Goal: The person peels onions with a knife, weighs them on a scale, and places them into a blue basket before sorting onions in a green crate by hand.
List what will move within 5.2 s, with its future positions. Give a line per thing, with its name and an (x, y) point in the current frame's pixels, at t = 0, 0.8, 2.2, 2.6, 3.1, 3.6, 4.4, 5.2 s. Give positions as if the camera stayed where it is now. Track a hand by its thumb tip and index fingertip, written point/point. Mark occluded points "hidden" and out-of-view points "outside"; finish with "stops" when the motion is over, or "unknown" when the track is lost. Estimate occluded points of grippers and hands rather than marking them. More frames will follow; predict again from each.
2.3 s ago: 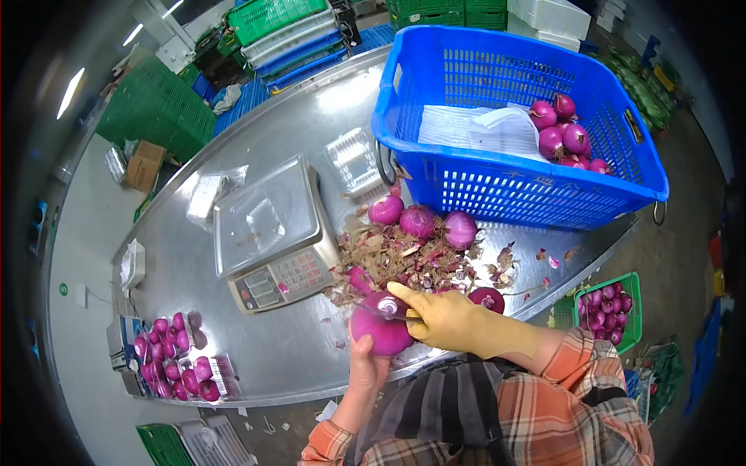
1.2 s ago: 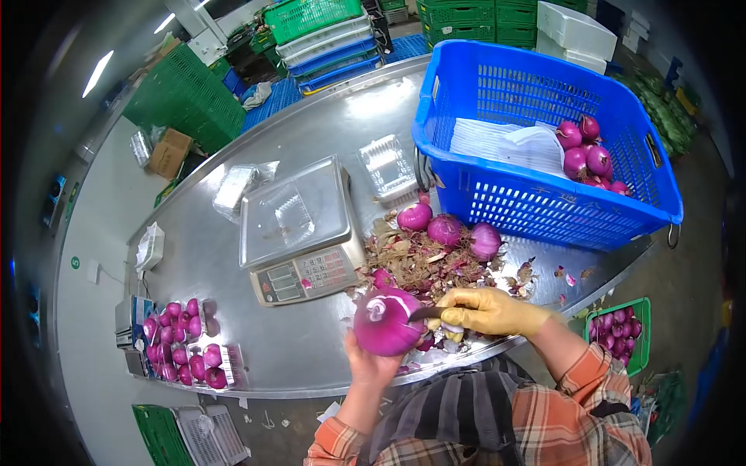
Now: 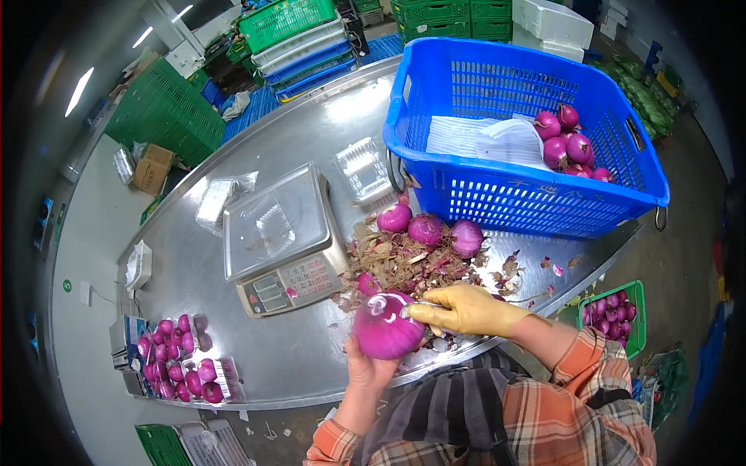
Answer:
large red onion: (388, 325) (377, 314) (386, 331) (391, 325) (380, 316) (393, 318) (388, 321) (398, 319)
curved knife: (422, 306) (431, 304) (425, 315) (429, 320) (425, 314) (429, 307) (430, 298) (436, 308)
left hand: (346, 335)/(382, 301) (345, 332)/(379, 298) (337, 312)/(381, 300) (352, 312)/(379, 298) (338, 301)/(376, 289) (359, 308)/(393, 295) (348, 299)/(393, 298) (366, 304)/(396, 293)
right hand: (413, 314)/(433, 327) (422, 336)/(444, 312) (417, 352)/(431, 323) (415, 346)/(440, 331) (422, 347)/(443, 316) (415, 330)/(439, 324) (428, 326)/(450, 296) (428, 340)/(455, 312)

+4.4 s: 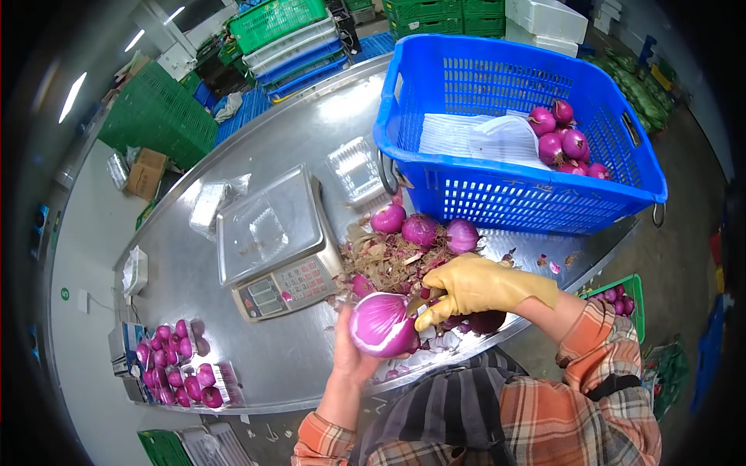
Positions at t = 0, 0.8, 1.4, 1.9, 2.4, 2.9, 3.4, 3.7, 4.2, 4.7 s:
large red onion: (384, 325) (393, 323) (379, 326) (389, 325) (381, 300) (384, 329) (412, 318) (490, 313) (494, 268) (470, 273)
curved knife: (424, 302) (431, 312) (421, 301) (425, 309) (428, 370) (416, 304) (453, 298) (517, 350) (523, 278) (546, 279)
left hand: (342, 304)/(388, 301) (360, 309)/(391, 296) (328, 308)/(379, 299) (357, 305)/(397, 304) (351, 292)/(378, 289) (344, 302)/(380, 299) (381, 305)/(411, 294) (471, 319)/(469, 297) (440, 306)/(444, 297) (398, 166)/(400, 155)
right hand: (423, 330)/(445, 299) (423, 345)/(450, 315) (421, 330)/(442, 294) (421, 333)/(450, 305) (436, 384)/(466, 350) (423, 336)/(438, 297) (446, 320)/(431, 284) (516, 299)/(489, 299) (506, 262)/(505, 262) (540, 262)/(533, 258)

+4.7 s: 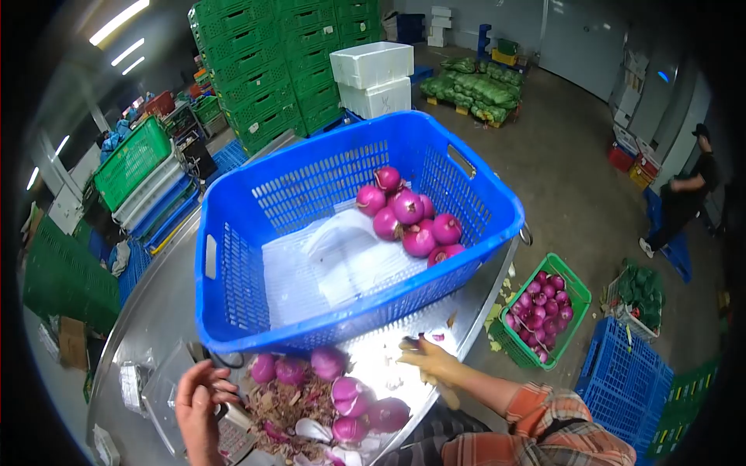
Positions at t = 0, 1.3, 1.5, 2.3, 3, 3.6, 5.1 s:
small red onion: (387, 179) (400, 169) (404, 166) (315, 463) outside (284, 465) (193, 438)
curved knife: (424, 363) hidden hidden (298, 429) (299, 446) (286, 455) (352, 401)

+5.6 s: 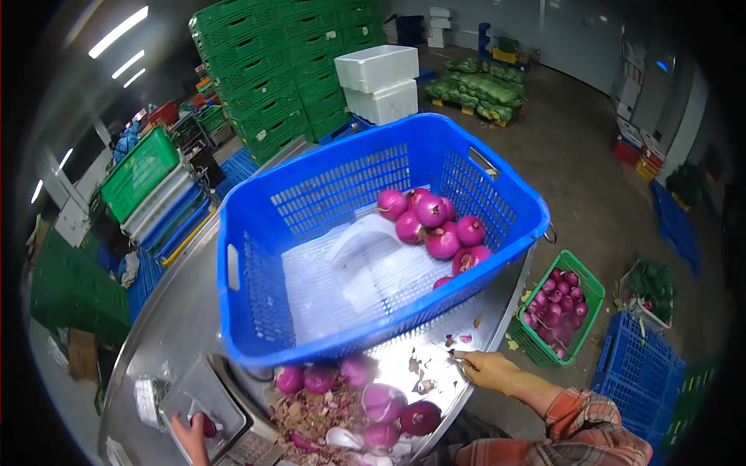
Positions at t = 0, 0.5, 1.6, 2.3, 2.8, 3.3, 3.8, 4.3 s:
medium red onion: (430, 211) (430, 211) (336, 451) outside outside outside (325, 465) (339, 459)
curved knife: (463, 361) (471, 337) (350, 427) (315, 430) outside (326, 429) (474, 387) (521, 384)
left hand: (191, 416)/(174, 408) (410, 232)/(419, 201) outside/(316, 430) outside/(287, 456) outside/(328, 457) outside/(318, 447) (286, 463)/(324, 447) (300, 451)/(336, 433)
right hand: (463, 368)/(458, 356) (474, 345)/(473, 344) (380, 422)/(344, 410) (316, 461)/(298, 444) (360, 453)/(317, 446) (342, 447)/(338, 445) (471, 377)/(472, 406) (520, 393)/(513, 400)

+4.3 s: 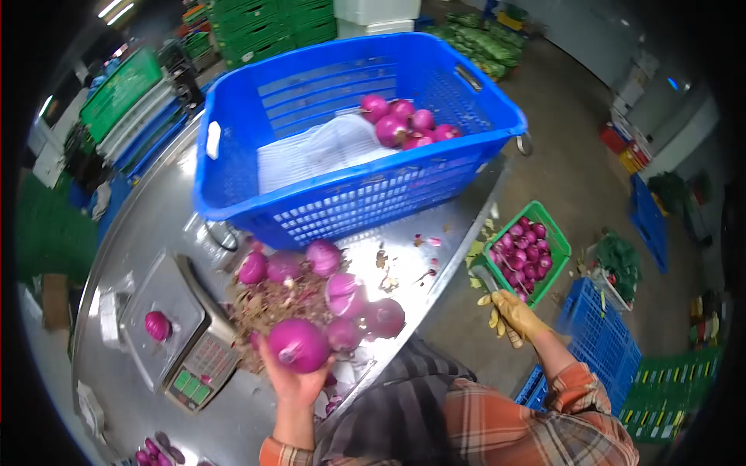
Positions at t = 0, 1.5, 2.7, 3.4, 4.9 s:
medium red onion: (298, 346) (248, 403) (255, 379) (249, 392) (247, 386)
curved knife: (492, 289) (267, 376) (326, 427) (282, 371) (285, 369)
left hand: (256, 333)/(297, 313) (231, 409)/(239, 374) (242, 376)/(252, 352) (236, 397)/(240, 363) (258, 394)/(237, 355)
right hand: (491, 297)/(482, 307) (280, 380)/(281, 370) (332, 434)/(347, 397) (276, 399)/(292, 372) (273, 393)/(294, 372)

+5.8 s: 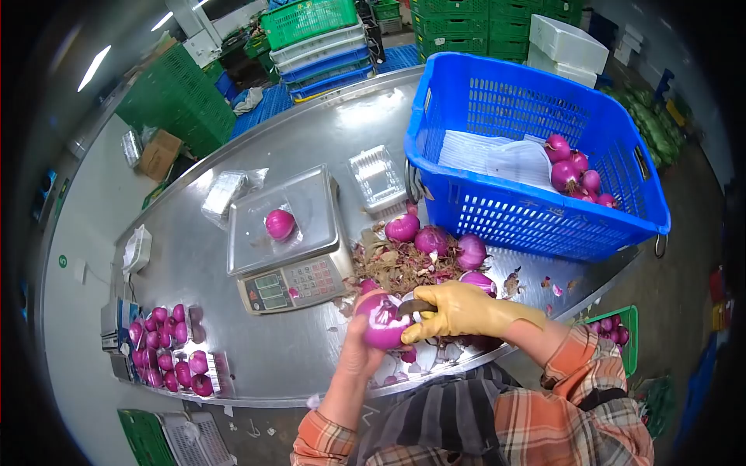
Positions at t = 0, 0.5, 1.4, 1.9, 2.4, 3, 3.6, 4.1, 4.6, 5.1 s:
medium red onion: (385, 322) (394, 316) (393, 325) (388, 334) (395, 338) (391, 304) (396, 331) (394, 334) (399, 330) (390, 323)
curved knife: (415, 306) (426, 318) (426, 317) (419, 314) (428, 327) (421, 350) (427, 332) (425, 319) (430, 321) (422, 310)
left hand: (360, 313)/(380, 293) (370, 299)/(388, 291) (379, 303)/(398, 300) (370, 299)/(394, 303) (383, 304)/(407, 313) (371, 293)/(390, 287) (376, 304)/(407, 310) (381, 306)/(406, 311) (390, 318)/(410, 313) (371, 301)/(395, 299)
right hand: (406, 341)/(421, 320) (410, 345)/(429, 332) (409, 340)/(417, 333) (418, 349)/(425, 324) (417, 353)/(423, 340) (422, 378)/(442, 348) (428, 360)/(429, 336) (425, 348)/(434, 319) (423, 346)/(440, 325) (424, 343)/(443, 312)

